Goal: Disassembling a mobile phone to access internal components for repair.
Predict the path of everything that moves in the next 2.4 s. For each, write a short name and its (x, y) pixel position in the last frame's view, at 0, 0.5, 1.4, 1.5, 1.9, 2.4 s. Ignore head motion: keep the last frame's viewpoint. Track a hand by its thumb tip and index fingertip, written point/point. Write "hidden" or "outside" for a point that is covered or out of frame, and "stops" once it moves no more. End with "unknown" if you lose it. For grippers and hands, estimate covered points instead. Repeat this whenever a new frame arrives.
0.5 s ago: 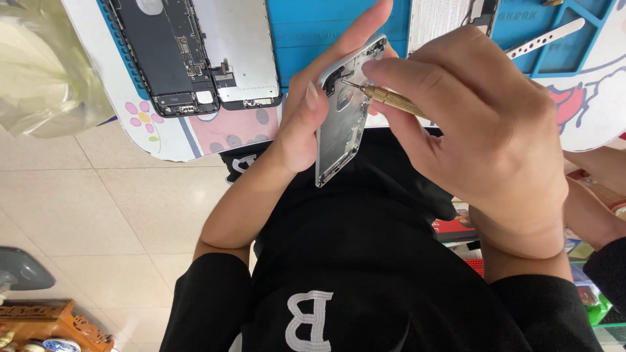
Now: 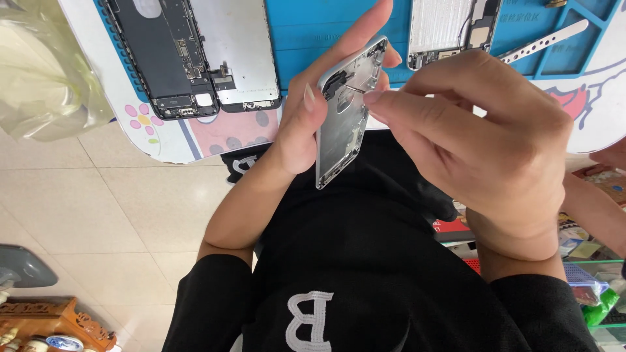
silver phone back housing: (346, 113) (344, 115) (312, 86) (315, 87) (325, 99) (325, 99)
gold precision screwdriver: (377, 97) (405, 87) (446, 100) (449, 101) stops
small black phone bracket: (335, 83) (365, 71) (381, 66) (383, 67) (381, 62) (386, 53)
left hand: (304, 101)/(369, 22) (283, 82)/(362, 16) (291, 27)/outside (289, 31)/outside (325, 61)/(303, 30) (391, 80)/(375, 53)
right hand: (392, 106)/(388, 104) (417, 106)/(417, 85) (410, 94)/(423, 82) (411, 95)/(423, 86) (407, 90)/(420, 78) (404, 91)/(419, 78)

